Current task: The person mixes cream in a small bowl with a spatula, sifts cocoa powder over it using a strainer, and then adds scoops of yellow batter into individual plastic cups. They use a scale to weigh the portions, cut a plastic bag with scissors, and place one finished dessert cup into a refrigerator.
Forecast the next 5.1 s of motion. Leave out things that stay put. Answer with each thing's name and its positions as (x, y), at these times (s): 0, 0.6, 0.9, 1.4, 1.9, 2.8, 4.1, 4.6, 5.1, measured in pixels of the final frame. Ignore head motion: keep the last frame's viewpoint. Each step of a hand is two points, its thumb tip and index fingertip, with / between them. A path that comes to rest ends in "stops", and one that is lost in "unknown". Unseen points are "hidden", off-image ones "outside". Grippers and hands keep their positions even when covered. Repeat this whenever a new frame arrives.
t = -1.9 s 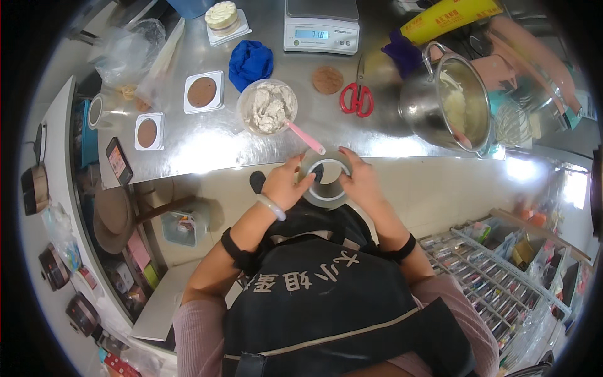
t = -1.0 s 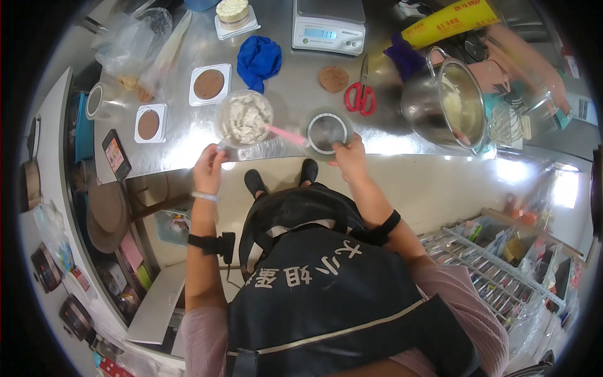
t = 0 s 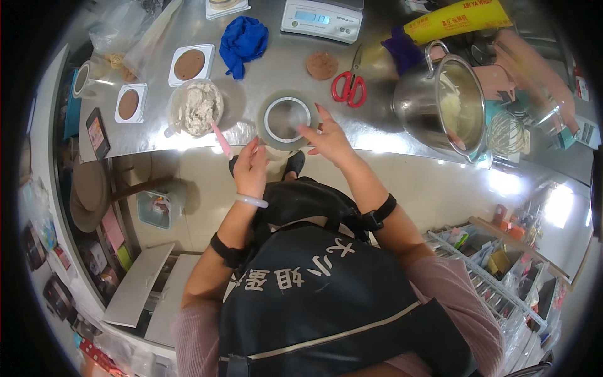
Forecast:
thick roll of clear plastic film: (287, 121) (275, 117) stops
red-handled scissors: (351, 80) (350, 76) (354, 97) (260, 135) (260, 144) (265, 144) (274, 144) (322, 105) (349, 128)
blue cloth: (243, 43) (243, 43) (243, 43) (243, 43) (236, 43) (351, 120) (370, 101) stops
left hand: (261, 146)/(256, 138) (255, 156)/(252, 150) (254, 159)/(242, 138) (261, 158)/(260, 160) (268, 161)/(262, 160) (264, 165)/(263, 167) (283, 162)/(279, 161) (293, 153)/(298, 143) (305, 140)/(312, 127)
right hand: (298, 131)/(319, 110) (340, 86)/(358, 83) (348, 114)/(362, 97) (277, 172)/(287, 149) (249, 50)/(249, 40) (338, 124)/(345, 101) (285, 180)/(288, 140) (319, 124)/(333, 100) (339, 142)/(352, 124)

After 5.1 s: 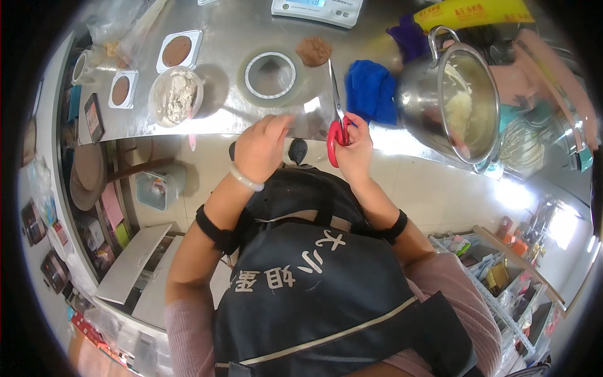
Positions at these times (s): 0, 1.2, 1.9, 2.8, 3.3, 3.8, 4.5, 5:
red-handled scissors: (337, 121) (370, 155) (342, 151) (308, 145) (304, 152) (330, 160) (387, 159) (356, 129)
clear plastic strip: (303, 124) (300, 169) hidden hidden hidden (245, 200) outside outside
left hand: (285, 131)/(292, 117) (302, 150)/(302, 144) (325, 179)/(327, 171) (324, 174)/(324, 166) (310, 189)/(306, 179) (210, 189)/(203, 178) outside outside
right hand: (328, 135)/(345, 116) (360, 165)/(365, 154) (325, 168)/(351, 158) (297, 157)/(322, 159) (292, 163)/(320, 164) (331, 187)/(320, 158) (388, 165)/(372, 153) (337, 147)/(345, 128)

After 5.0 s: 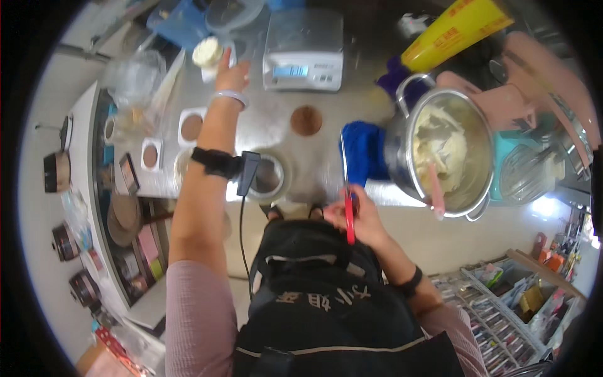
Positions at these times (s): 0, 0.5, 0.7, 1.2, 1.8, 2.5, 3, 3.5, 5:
thick roll of clear plastic film: (267, 177) (269, 175) (274, 171) (257, 155) stops
red-handled scissors: (348, 194) (298, 150) (309, 159) (312, 149) (290, 158) (330, 177) (343, 200) (346, 213) (312, 190)
clear plastic strip: hidden hidden hidden hidden hidden (295, 207) (313, 194) (297, 222) hidden
left hand: (246, 65)/(238, 54) (259, 181)/(243, 171) (261, 173)/(250, 159) (268, 182)/(262, 183) (244, 182)/(243, 174) (268, 198)/(274, 187) (299, 183)/(313, 177) (296, 207)/(299, 201) (336, 211)/(336, 198)
right hand: (329, 214)/(340, 193) (289, 168)/(303, 145) (298, 184)/(312, 156) (301, 161)/(318, 142) (286, 169)/(298, 149) (323, 186)/(335, 172) (332, 211)/(344, 197) (331, 232)/(351, 220) (301, 212)/(329, 191)

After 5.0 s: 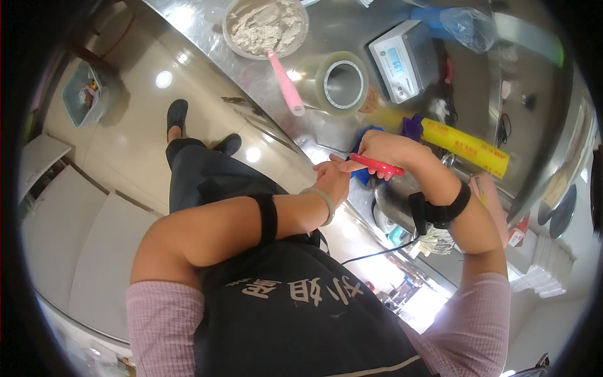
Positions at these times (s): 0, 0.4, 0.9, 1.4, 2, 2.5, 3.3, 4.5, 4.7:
thick roll of clear plastic film: (337, 85) (337, 85) (337, 85) (334, 84) (331, 96) (280, 240) (186, 291) (207, 327) (214, 322)
red-handled scissors: (360, 160) (378, 179) (357, 136) (364, 144) stops
clear plastic strip: hidden (320, 186) (328, 190) (349, 21) outside (332, 217) hidden hidden (267, 274)
white cabinet door: hidden hidden hidden hidden hidden (295, 344) (246, 326) (274, 325) (280, 329)
left hand: (331, 184)/(332, 171) (311, 182)/(325, 169) (319, 129)/(314, 121) (368, 9)/outside outside (360, 205)/(367, 199) (224, 285)/(223, 286) (276, 265)/(276, 264) (268, 274)/(266, 273)
right hand: (341, 172)/(375, 173) (365, 173)/(364, 171) (353, 133)/(359, 140) (351, 96)/(367, 100) (340, 115)/(341, 113) (274, 261)/(269, 253) (185, 300)/(179, 293) (208, 327)/(201, 323) (212, 325)/(205, 320)

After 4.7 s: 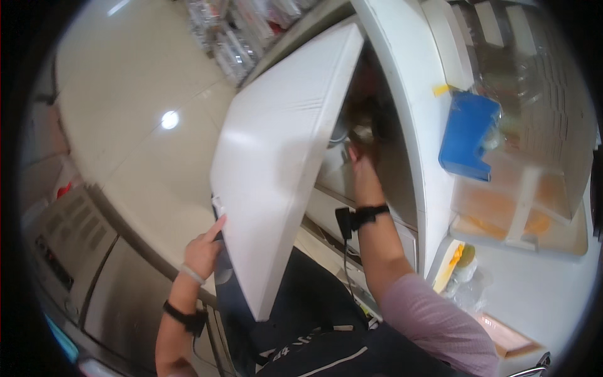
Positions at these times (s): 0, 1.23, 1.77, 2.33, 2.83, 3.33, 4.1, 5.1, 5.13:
clear plastic strip: (222, 266) outside outside outside outside (299, 368) (266, 234) (261, 274) (266, 281)
shiny roll of clear plastic film: outside outside outside outside outside (323, 372) hidden (342, 159) (342, 159)
white cabinet door: (278, 160) hidden hidden hidden hidden (376, 327) (319, 160) (296, 203) (301, 214)
left hand: (216, 247)/(219, 248) outside outside outside outside (285, 368)/(282, 365) (279, 217)/(280, 213) (249, 258)/(251, 250) (254, 265)/(256, 258)
right hand: (372, 140)/(367, 142) outside outside outside outside (338, 358)/(331, 349) (334, 240)/(334, 236) (296, 240)/(289, 241) (294, 250)/(288, 252)

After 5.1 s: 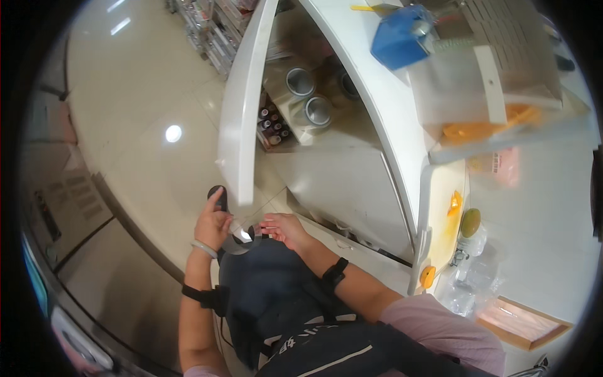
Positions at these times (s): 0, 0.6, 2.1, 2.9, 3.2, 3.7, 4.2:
clear plastic strip: (238, 239) (258, 365) outside outside hidden hidden hidden
white cabinet door: (243, 108) (261, 356) hidden hidden hidden hidden hidden
left hand: (226, 221)/(228, 212) (242, 367)/(239, 360) outside outside outside outside outside
right hand: (270, 208)/(265, 213) (253, 370)/(235, 358) outside outside outside stops

